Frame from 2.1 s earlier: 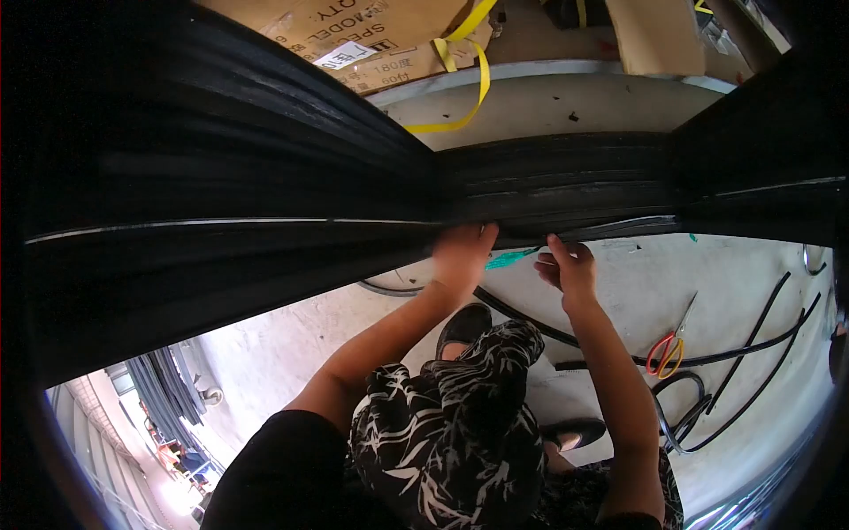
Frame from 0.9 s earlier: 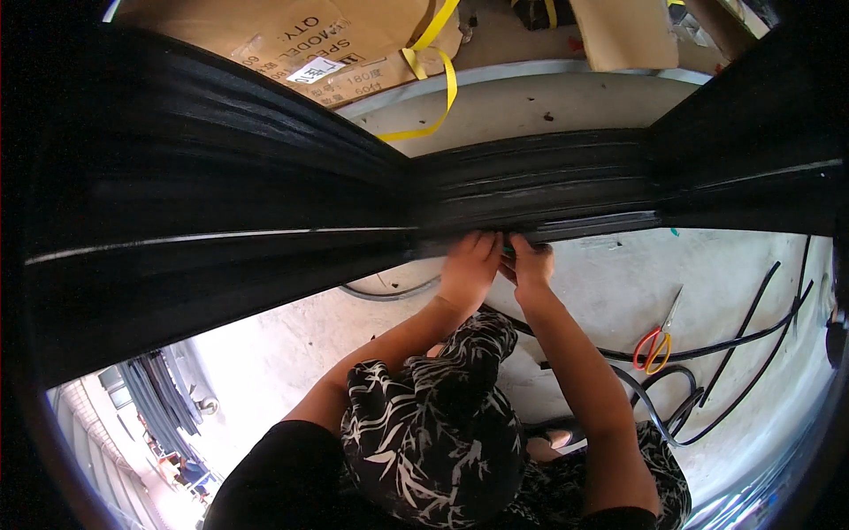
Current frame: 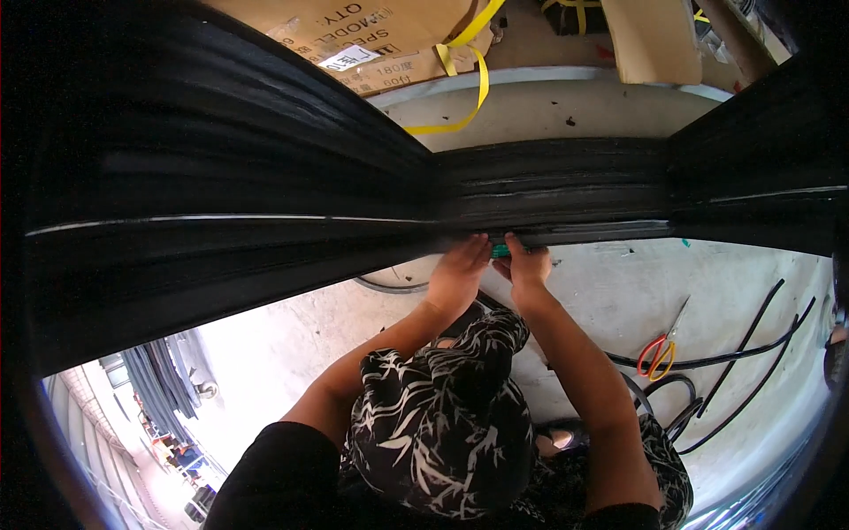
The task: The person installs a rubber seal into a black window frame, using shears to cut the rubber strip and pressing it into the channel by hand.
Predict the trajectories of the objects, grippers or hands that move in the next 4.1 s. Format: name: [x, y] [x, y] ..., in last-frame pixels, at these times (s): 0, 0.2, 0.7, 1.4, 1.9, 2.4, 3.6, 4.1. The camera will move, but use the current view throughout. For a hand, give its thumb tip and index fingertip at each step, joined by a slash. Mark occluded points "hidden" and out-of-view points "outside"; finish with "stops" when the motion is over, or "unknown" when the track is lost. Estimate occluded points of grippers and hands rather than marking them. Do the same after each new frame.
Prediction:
left hand: [474, 268]/[487, 245] [463, 268]/[471, 249] [463, 274]/[472, 255] [560, 252]/[578, 228] [572, 252]/[590, 230] [555, 252]/[574, 229] [601, 246]/[617, 221] [606, 247]/[618, 226]
right hand: [508, 233]/[518, 238] [497, 234]/[504, 240] [483, 240]/[500, 244] [601, 224]/[596, 240] [594, 227]/[593, 237] [583, 227]/[582, 235] [635, 222]/[629, 238] [623, 223]/[622, 236]

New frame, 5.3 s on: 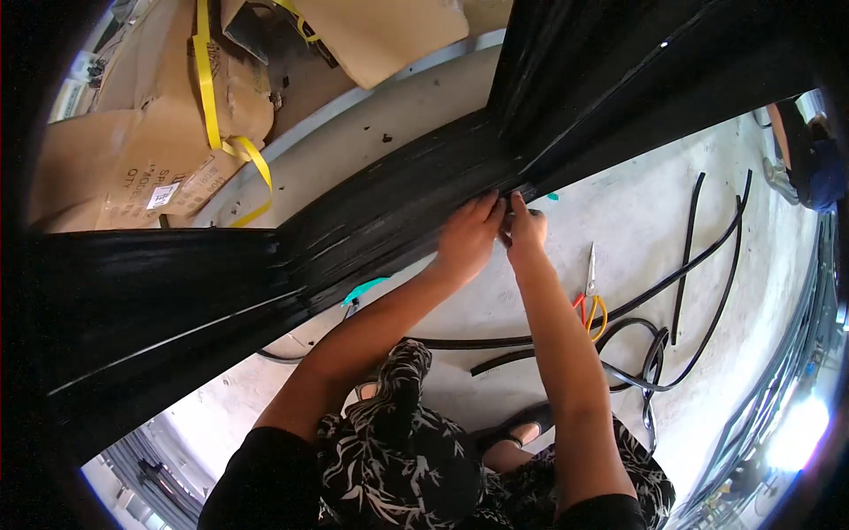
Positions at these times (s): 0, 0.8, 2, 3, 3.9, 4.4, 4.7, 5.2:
red and yellow handled shears: [589, 297] [589, 297] [589, 297] [589, 297] [587, 292] [578, 307] [588, 342] [603, 359]
short black rubber strip: [686, 257] [686, 257] [686, 257] [686, 286] [456, 359] [457, 363] [458, 367] [465, 361]
left hand: [489, 228]/[500, 202] [391, 279]/[402, 254] [404, 346]/[408, 336] [469, 333]/[473, 312] [458, 312]/[500, 331] [501, 333]/[518, 312] [526, 334]/[543, 321] [532, 336]/[545, 319]
right hand: [514, 193]/[511, 209] [597, 285]/[603, 283] [582, 353]/[589, 344] [681, 319]/[682, 319] [585, 309]/[597, 291] [563, 328]/[576, 292] [557, 379]/[583, 315] [567, 391]/[592, 336]

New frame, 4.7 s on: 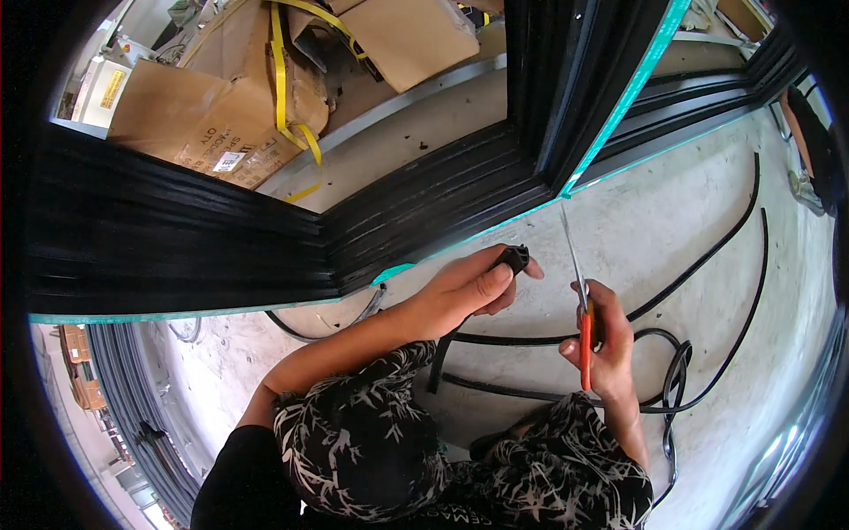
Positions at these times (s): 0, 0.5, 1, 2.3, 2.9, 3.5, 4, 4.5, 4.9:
red and yellow handled shears: [584, 307] [597, 320] [556, 325] [536, 304] [662, 320] [607, 325] [611, 321] [566, 317] [567, 315]
short black rubber strip: [458, 322] [463, 314] [463, 312] [511, 287] [595, 269] [526, 250] [510, 273] [507, 303] [505, 300]
left hand: [508, 267]/[535, 276] [511, 265]/[534, 268] [504, 262]/[510, 241] [513, 210]/[532, 213] [533, 380]/[540, 356] [469, 201]/[490, 190] [482, 235]/[508, 218] [453, 241]/[518, 263] [463, 249]/[515, 265]
right hand: [553, 345]/[583, 287] [561, 354]/[589, 304] [528, 356]/[566, 308] [502, 342]/[532, 297] [687, 297]/[678, 298] [632, 300]/[617, 305] [558, 337]/[605, 286] [535, 350]/[567, 291] [535, 351]/[567, 291]

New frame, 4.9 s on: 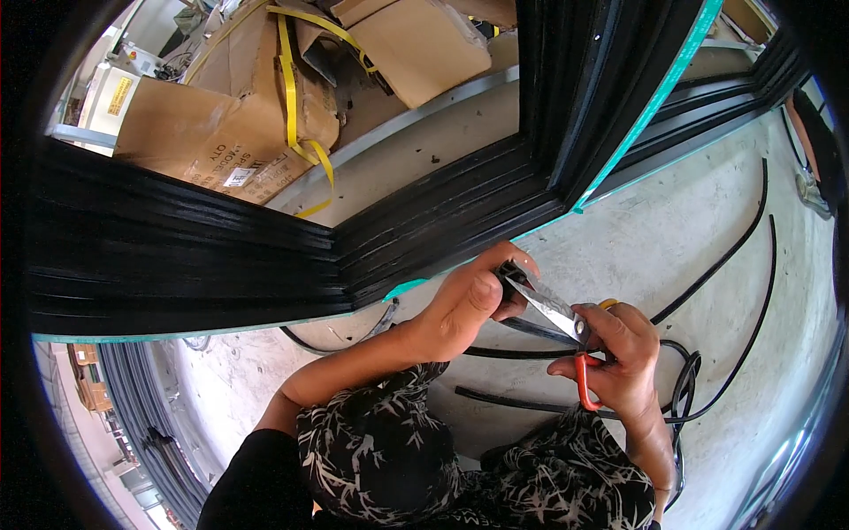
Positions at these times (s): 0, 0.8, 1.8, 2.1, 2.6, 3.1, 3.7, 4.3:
red and yellow handled shears: [580, 335] [593, 321] [576, 286] stops
short black rubber strip: [520, 322] [503, 325] [457, 293] [459, 286] [432, 304] [394, 301] [422, 334] [411, 324]
long black rubber strip: [661, 314] [661, 314] [661, 314] [628, 347] [612, 378] [630, 330] [522, 340] [517, 389]
long black rubber strip: [669, 420] [669, 420] [669, 420] [669, 420] [647, 414] [633, 372] [563, 367] [562, 349]
left hand: [482, 282]/[530, 289] [487, 252]/[522, 298] [396, 191]/[403, 199] [385, 188]/[396, 197] [381, 199]/[388, 208] [412, 222]/[416, 225] [486, 261]/[490, 273] [470, 241]/[467, 228]
right hand: [548, 371]/[581, 313] [560, 332]/[589, 294] [613, 354]/[615, 348] [567, 371]/[566, 364] [572, 411]/[575, 407] [619, 361]/[630, 362] [483, 385]/[500, 358] [489, 405]/[499, 384]

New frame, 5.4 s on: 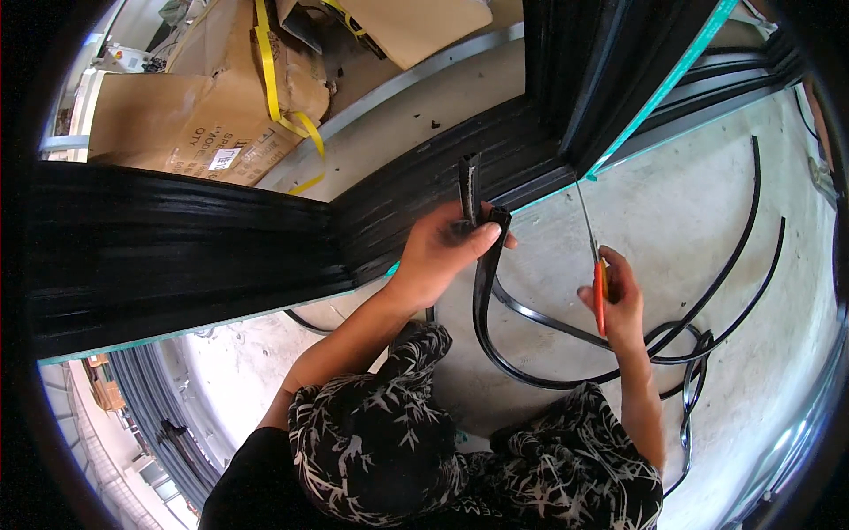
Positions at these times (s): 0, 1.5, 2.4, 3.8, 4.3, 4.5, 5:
red and yellow handled shears: [597, 265] [561, 301] [579, 305] [569, 308] [616, 268] [616, 277] [616, 277]
short black rubber strip: [431, 302] [466, 314] [485, 350] [485, 345] [482, 331] [498, 321] [544, 305]
long black rubber strip: [570, 384] [585, 383] [584, 394] [570, 393] [589, 398] [597, 398] [635, 374]
long black rubber strip: [600, 342] [660, 352] [713, 387] [681, 394] [642, 391] [659, 382] [730, 268]
left hand: [495, 232]/[498, 216] [495, 255]/[497, 236] [496, 298]/[523, 291] [520, 267]/[517, 249] [517, 249]/[517, 240] [527, 237]/[530, 235] [577, 235]/[578, 240]
right hand: [574, 296]/[598, 255] [547, 318]/[572, 279] [551, 337]/[587, 276] [543, 333]/[584, 287] [609, 289]/[629, 267] [578, 307]/[599, 278] [532, 311]/[547, 292]

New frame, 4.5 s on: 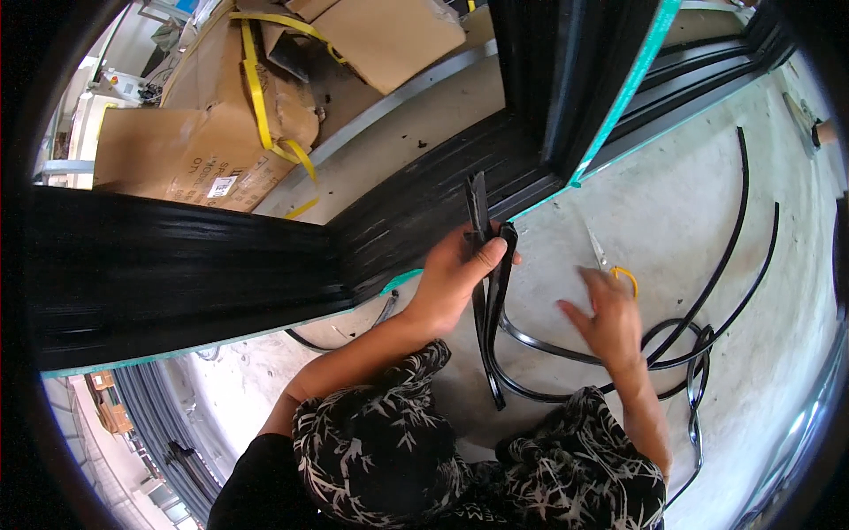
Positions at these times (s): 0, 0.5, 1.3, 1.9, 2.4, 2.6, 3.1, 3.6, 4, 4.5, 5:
short black rubber strip: [480, 325] [525, 307] [814, 351] hidden hidden hidden hidden hidden hidden hidden hidden
long black rubber strip: [584, 395] [622, 372] [759, 377] hidden hidden hidden hidden hidden hidden hidden hidden
long black rubber strip: [604, 362] [628, 351] [765, 367] hidden hidden hidden hidden hidden hidden hidden hidden
left hand: [502, 242]/[507, 241] [552, 237]/[557, 242] unknown
right hand: [567, 310]/[585, 279] [518, 315]/[532, 296] [685, 408]/[679, 376] unknown

